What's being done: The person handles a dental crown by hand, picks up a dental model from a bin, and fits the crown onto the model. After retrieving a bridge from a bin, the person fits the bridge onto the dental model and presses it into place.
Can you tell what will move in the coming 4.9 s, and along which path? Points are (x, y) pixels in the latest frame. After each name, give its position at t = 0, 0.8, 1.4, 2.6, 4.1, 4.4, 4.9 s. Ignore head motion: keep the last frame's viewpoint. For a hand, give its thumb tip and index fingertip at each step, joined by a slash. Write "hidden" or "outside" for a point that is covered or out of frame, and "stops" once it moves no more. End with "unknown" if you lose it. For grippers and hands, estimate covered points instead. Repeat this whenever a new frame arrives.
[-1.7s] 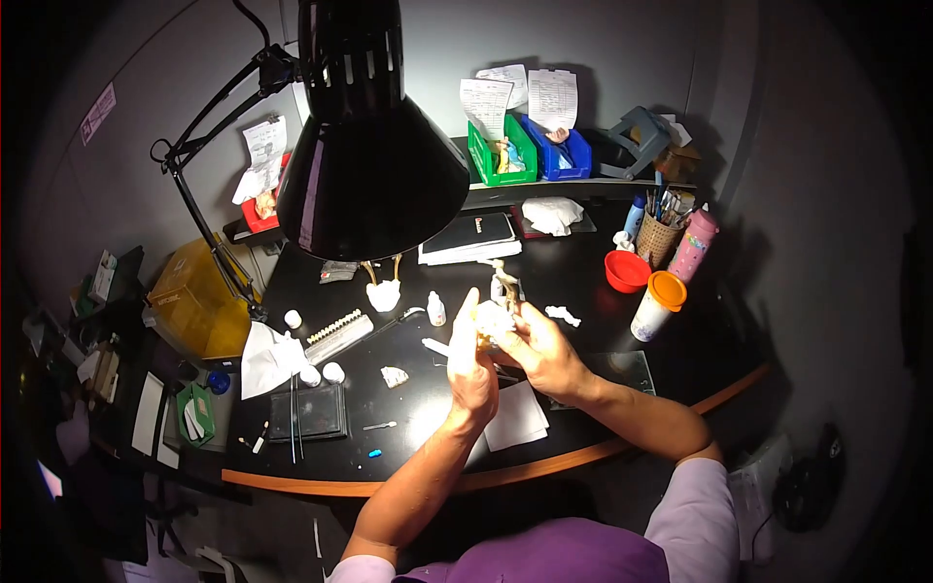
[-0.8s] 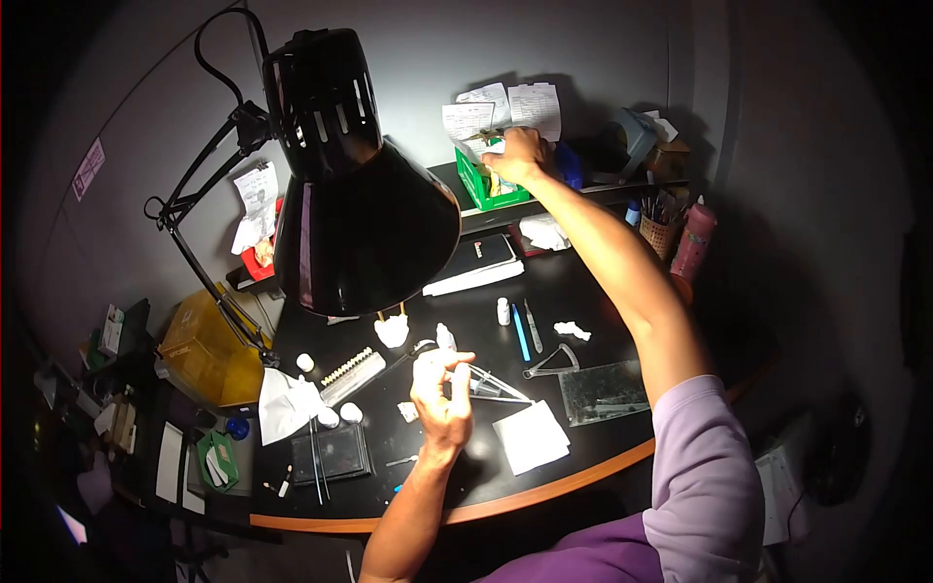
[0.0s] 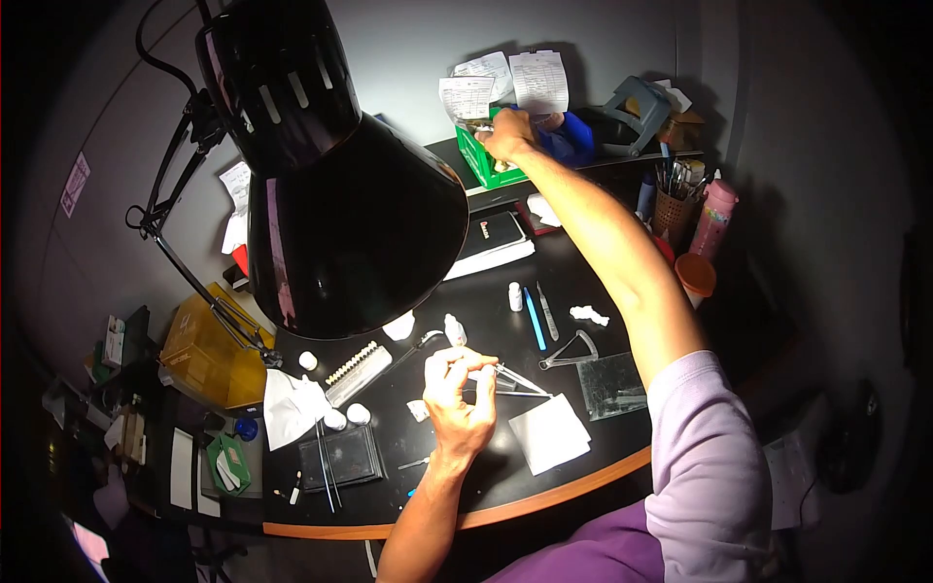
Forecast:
blue dental model: hidden hidden hidden hidden (494, 398) (493, 391) (466, 372)
left hand: (489, 372)/(490, 362) (491, 371)/(493, 364) (494, 373)/(496, 365) (523, 419)/(503, 418) (473, 388)/(482, 363) (495, 423)/(487, 368) (476, 392)/(465, 357)
right hand: (475, 136)/(496, 131) (496, 155)/(498, 139) (494, 157)/(498, 151) (378, 174)/(371, 179) (510, 389)/(505, 381) (506, 385)/(499, 371) (531, 448)/(532, 423)

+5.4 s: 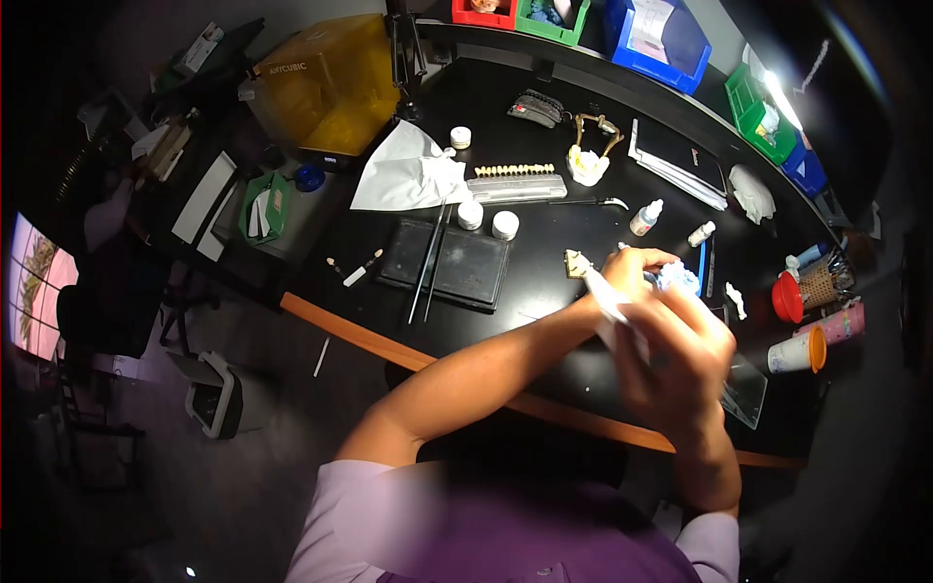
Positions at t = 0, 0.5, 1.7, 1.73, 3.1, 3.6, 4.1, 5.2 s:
blue dental model: (675, 281) (674, 270) (613, 184) (615, 185) (603, 166) (647, 225) (650, 304) (642, 269)
folded white paper napkin: (612, 309) (471, 270) stops
left hand: (676, 308)/(673, 262) (670, 299)/(667, 264) (628, 200)/(612, 180) (629, 201)/(614, 181) (614, 182)/(597, 145) (652, 258)/(644, 203) (644, 325)/(669, 287) (632, 288)/(659, 252)
right hand: (626, 319)/(627, 311) (512, 251)/(516, 240) (638, 226)/(642, 233) (604, 227)/(607, 229) (638, 263)/(622, 244) (672, 276)/(671, 267) (705, 306)/(701, 295) (683, 334)/(678, 327)

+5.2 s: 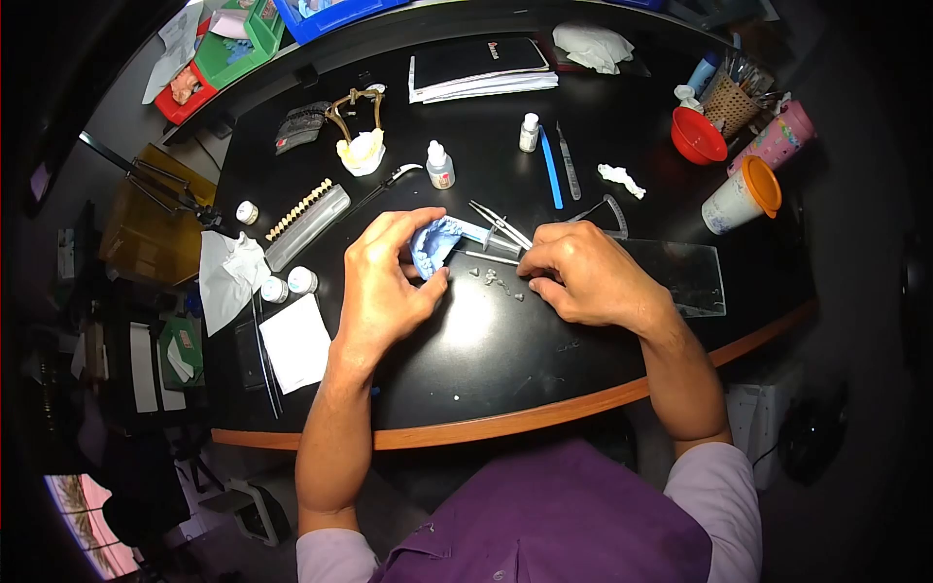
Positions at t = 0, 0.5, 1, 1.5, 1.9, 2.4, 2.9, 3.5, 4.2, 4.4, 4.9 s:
blue dental model: (434, 245) (454, 250) (451, 249) (449, 247) (441, 239) (451, 245) (485, 286) stops
small dental bridge: hidden hidden hidden hidden hidden (493, 261) (482, 258) (485, 247) (475, 252) stops
left hand: (438, 271)/(443, 212) (465, 283)/(458, 219) (462, 285)/(455, 214) (464, 287)/(452, 212) (454, 276)/(439, 203) (458, 280)/(452, 214) (485, 320)/(487, 254) (476, 307)/(481, 238) (465, 304)/(466, 237) (465, 306)/(466, 243) (460, 298)/(469, 242)
right hand: (542, 280)/(532, 273) (495, 281)/(496, 269) (500, 275)/(495, 273) (532, 263)/(523, 257) (520, 280)/(521, 274) (508, 264)/(505, 255) (501, 259)/(490, 250) (496, 276)/(488, 238) (492, 308)/(484, 248) (492, 314)/(484, 249) (507, 329)/(487, 250)

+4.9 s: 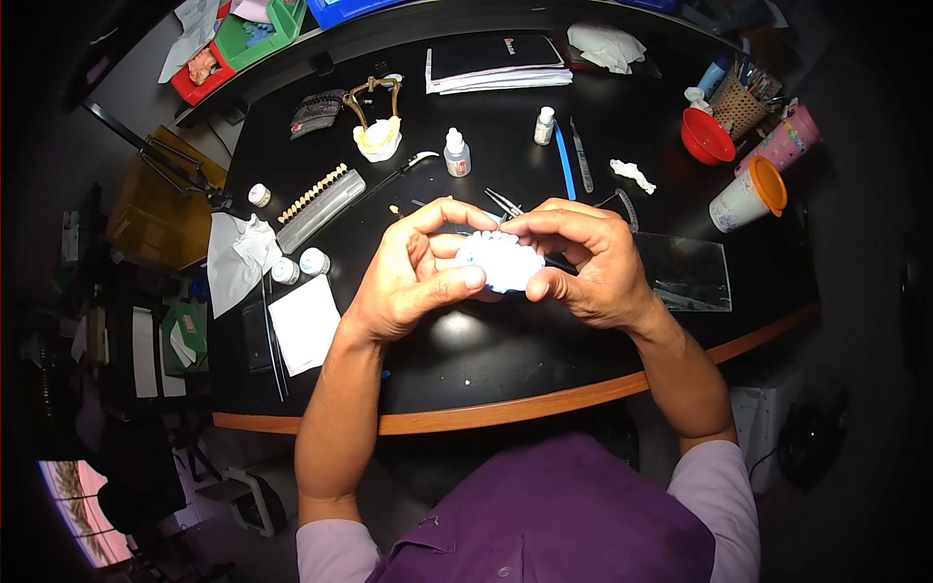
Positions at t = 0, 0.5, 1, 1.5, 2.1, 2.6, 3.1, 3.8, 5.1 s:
blue dental model: (500, 262) (499, 261) (498, 262) (499, 241) (495, 242) (497, 246) (500, 260) stops
small dental bridge: (496, 235) (494, 232) (495, 231) (500, 208) (514, 251) stops
left hand: (481, 274)/(490, 222) (481, 283)/(487, 218) (483, 291)/(485, 218) (513, 280)/(488, 202) (498, 260)/(490, 242) (494, 260)/(498, 244) (502, 274)/(506, 249) (506, 268)/(492, 245) (519, 278)/(493, 253)
right hand: (528, 305)/(507, 231) (518, 304)/(507, 227) (511, 293)/(505, 224) (538, 223)/(547, 207) (523, 256)/(516, 251) (525, 250)/(519, 256) (534, 251)/(528, 255) (532, 253)/(522, 260) (533, 249)/(521, 258)

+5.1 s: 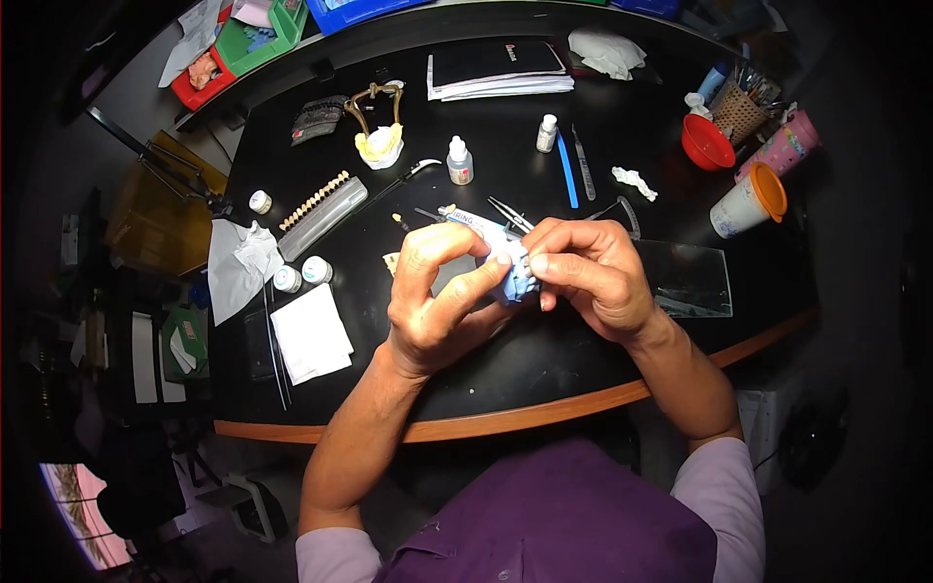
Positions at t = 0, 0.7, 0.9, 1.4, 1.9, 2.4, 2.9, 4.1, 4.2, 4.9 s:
blue dental model: (512, 273) (511, 269) (507, 268) (499, 265) (506, 266) (505, 276) (503, 276) (491, 281) (492, 280) (514, 251)
small dental bridge: (526, 264) (522, 260) (521, 257) (506, 255) (503, 253) (502, 263) (502, 263) (492, 264) (493, 264) (505, 273)
left hand: (524, 288)/(500, 265) (537, 294)/(498, 255) (539, 299)/(496, 253) (534, 287)/(482, 257) (526, 305)/(494, 228) (520, 313)/(501, 255) (519, 306)/(500, 257) (514, 298)/(494, 257) (515, 298)/(496, 256) (515, 313)/(508, 258)
right hand: (539, 260)/(527, 269) (538, 261)/(523, 268) (534, 265)/(523, 269) (527, 285)/(522, 270) (528, 291)/(522, 260) (527, 294)/(517, 265) (524, 296)/(514, 265) (519, 291)/(511, 266) (519, 289)/(510, 263) (543, 291)/(530, 269)

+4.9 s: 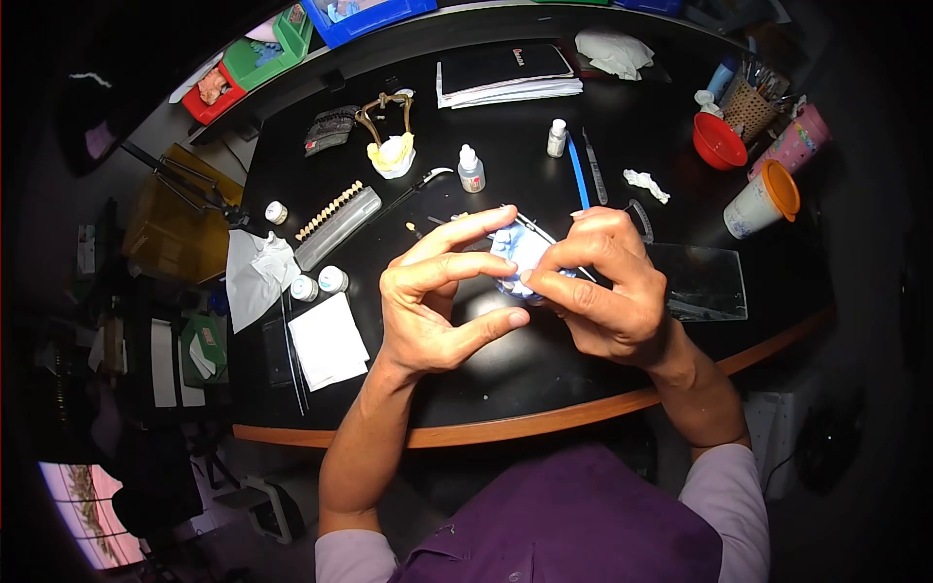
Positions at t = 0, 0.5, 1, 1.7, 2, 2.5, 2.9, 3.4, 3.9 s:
blue dental model: (522, 261) (517, 271) (518, 273) (517, 270) (517, 270) (526, 287) (523, 285) (517, 303) (495, 348)
small dental bridge: (513, 283) (499, 298) (501, 301) (503, 300) (503, 300) (516, 285) hidden hidden hidden
left hand: (524, 322)/(515, 268) (490, 314)/(488, 238) (494, 313)/(487, 257) (493, 304)/(494, 246) (495, 305)/(493, 244) (501, 300)/(505, 286) (488, 268)/(493, 273) (434, 225)/(435, 267) (488, 264)/(463, 290)
right hand: (552, 300)/(537, 279) (545, 313)/(534, 299) (542, 320)/(535, 302) (538, 317)/(531, 299) (538, 320)/(530, 300) (542, 314)/(535, 285) (539, 296)/(525, 269) (535, 330)/(530, 300) (515, 356)/(509, 343)

